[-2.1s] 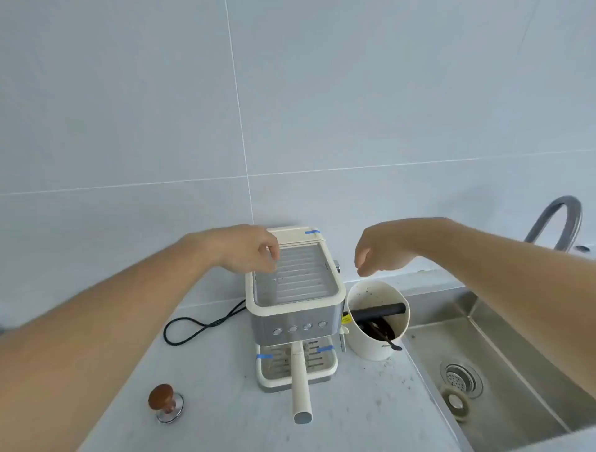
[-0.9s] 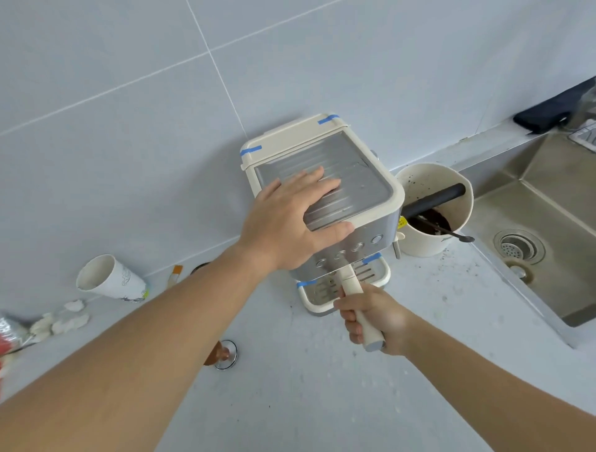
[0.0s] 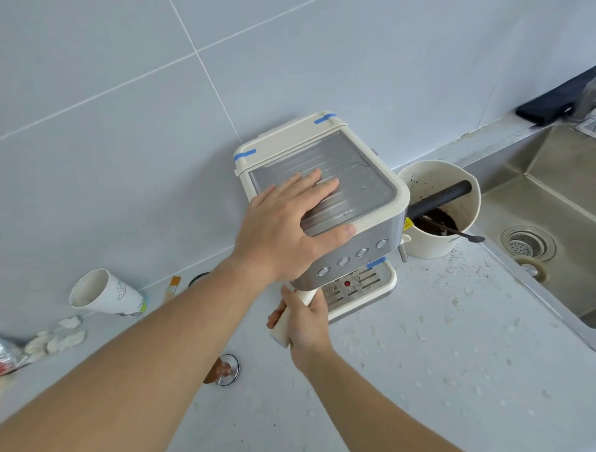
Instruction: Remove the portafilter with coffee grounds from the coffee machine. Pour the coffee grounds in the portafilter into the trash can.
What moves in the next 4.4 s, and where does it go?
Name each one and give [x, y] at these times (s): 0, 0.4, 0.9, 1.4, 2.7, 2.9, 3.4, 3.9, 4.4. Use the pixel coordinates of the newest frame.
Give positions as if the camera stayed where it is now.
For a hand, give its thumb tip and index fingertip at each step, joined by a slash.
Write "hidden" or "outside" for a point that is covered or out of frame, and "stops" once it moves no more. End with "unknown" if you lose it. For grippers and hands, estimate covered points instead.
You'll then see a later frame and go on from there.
portafilter with cream handle: [300, 303] [306, 310] [381, 373] [489, 358] [543, 184] [523, 194] [513, 183] [495, 179] [476, 179]
left hand: [350, 225]/[337, 176] [349, 224]/[336, 176] [345, 223]/[330, 177] [358, 206]/[324, 173] [390, 168]/[355, 153] stops
right hand: [283, 293]/[288, 292] [284, 305]/[287, 309] [360, 405]/[371, 400] [468, 400]/[475, 388] [521, 218]/[507, 211] [505, 219]/[489, 217] [500, 209]/[483, 195] [489, 207]/[474, 193] [481, 206]/[466, 176]

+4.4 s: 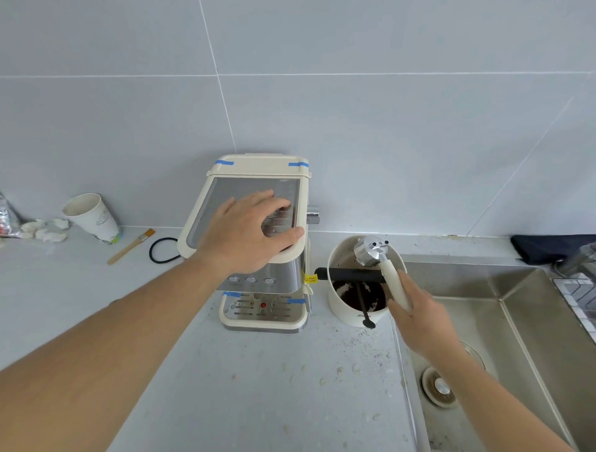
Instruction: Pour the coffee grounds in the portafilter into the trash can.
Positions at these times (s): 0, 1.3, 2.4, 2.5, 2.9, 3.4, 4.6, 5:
portafilter with cream handle: [389, 274] [385, 274] [383, 280] [383, 281] [385, 277] [385, 280] [392, 276] [387, 290]
right hand: [390, 299]/[396, 268] [396, 303]/[390, 273] [389, 310]/[389, 281] [388, 310]/[388, 280] [385, 308]/[390, 277] [389, 308]/[391, 281] [388, 302]/[397, 283] [389, 300]/[377, 299]

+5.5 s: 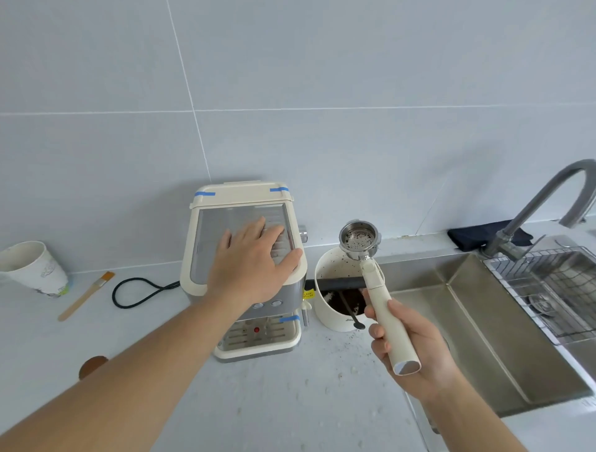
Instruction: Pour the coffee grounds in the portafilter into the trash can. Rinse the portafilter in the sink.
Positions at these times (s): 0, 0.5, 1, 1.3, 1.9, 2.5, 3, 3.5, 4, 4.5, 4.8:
portafilter with cream handle: [378, 293] [394, 293] [460, 283] [517, 276] [571, 285] [594, 288] [581, 296] [559, 296] [539, 292] stops
left hand: [296, 249]/[281, 229] [297, 250]/[282, 233] [314, 243]/[306, 241] [420, 261]/[420, 262] [561, 265]/[558, 279] [583, 273]/[588, 279] [568, 285]/[578, 289] [557, 288]/[564, 292] [539, 287]/[545, 285] stops
right hand: [383, 305]/[362, 294] [399, 305]/[371, 291] [485, 298]/[425, 283] [548, 293]/[476, 283] [595, 296]/[548, 296] outside/[594, 304] outside/[586, 316] [593, 315]/[582, 302] [567, 238]/[559, 233] [547, 238]/[542, 239] [549, 238]/[544, 240]

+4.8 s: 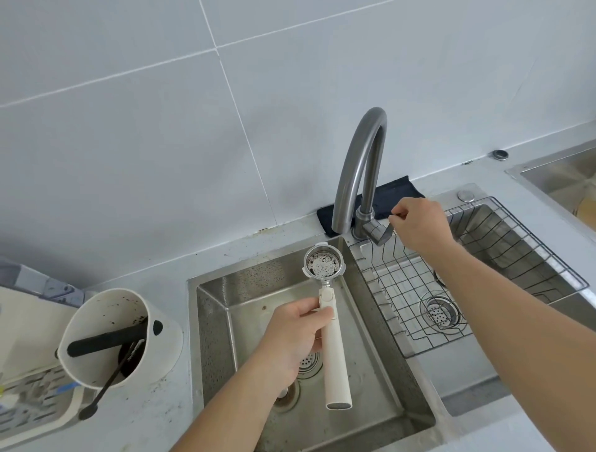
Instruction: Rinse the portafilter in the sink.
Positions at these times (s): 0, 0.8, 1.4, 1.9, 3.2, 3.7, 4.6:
portafilter with cream handle: [330, 322] [335, 310] [336, 310] [331, 311] [330, 302] [345, 304] [314, 319]
left hand: [333, 313]/[340, 306] [338, 303]/[347, 293] [339, 299]/[350, 297] [338, 301]/[344, 310] [337, 294]/[347, 280] [349, 298]/[357, 292] [323, 309]/[329, 297]

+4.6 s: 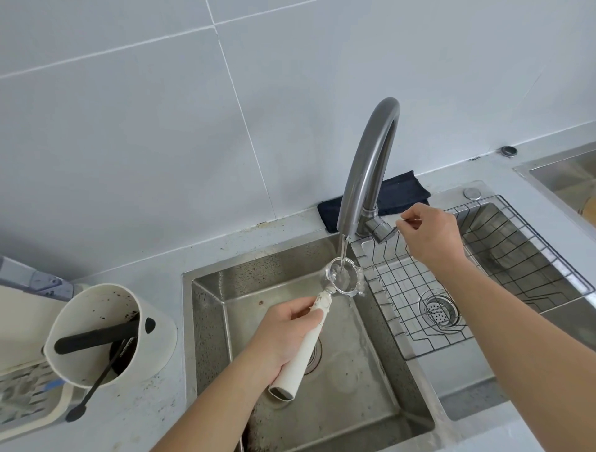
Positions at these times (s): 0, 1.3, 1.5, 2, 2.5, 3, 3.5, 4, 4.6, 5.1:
portafilter with cream handle: [315, 322] [341, 262] [340, 261] [332, 274] [336, 255] [346, 267] [332, 301] [323, 313] [302, 307] [305, 296]
left hand: [325, 311]/[331, 300] [342, 253]/[351, 254] [343, 253]/[350, 252] [336, 266]/[348, 269] [340, 250]/[347, 248] [347, 253]/[357, 263] [337, 290]/[344, 290] [331, 300]/[340, 307] [313, 303]/[322, 281] [311, 306]/[319, 281]

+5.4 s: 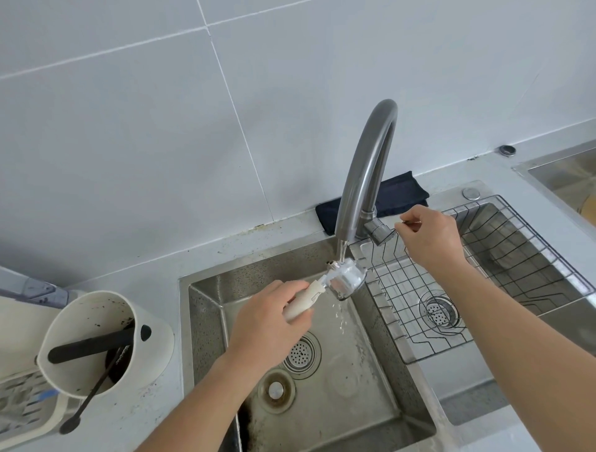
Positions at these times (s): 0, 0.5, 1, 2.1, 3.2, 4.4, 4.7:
portafilter with cream handle: [304, 301] [315, 321] [315, 325] [280, 301] [268, 360] [218, 409] [163, 441]
metal faucet lever: [395, 229] [394, 229] [395, 229] [393, 225] [396, 224] [381, 234] [381, 234]
left hand: [311, 309]/[315, 284] [321, 315]/[334, 303] [320, 313]/[327, 308] [286, 317]/[287, 289] [276, 352]/[275, 341] [221, 394]/[228, 376] [171, 425]/[181, 401]
right hand: [401, 222]/[401, 221] [400, 222]/[401, 220] [400, 220]/[404, 220] [393, 210]/[396, 209] [396, 223]/[403, 206] outside/[215, 449] outside

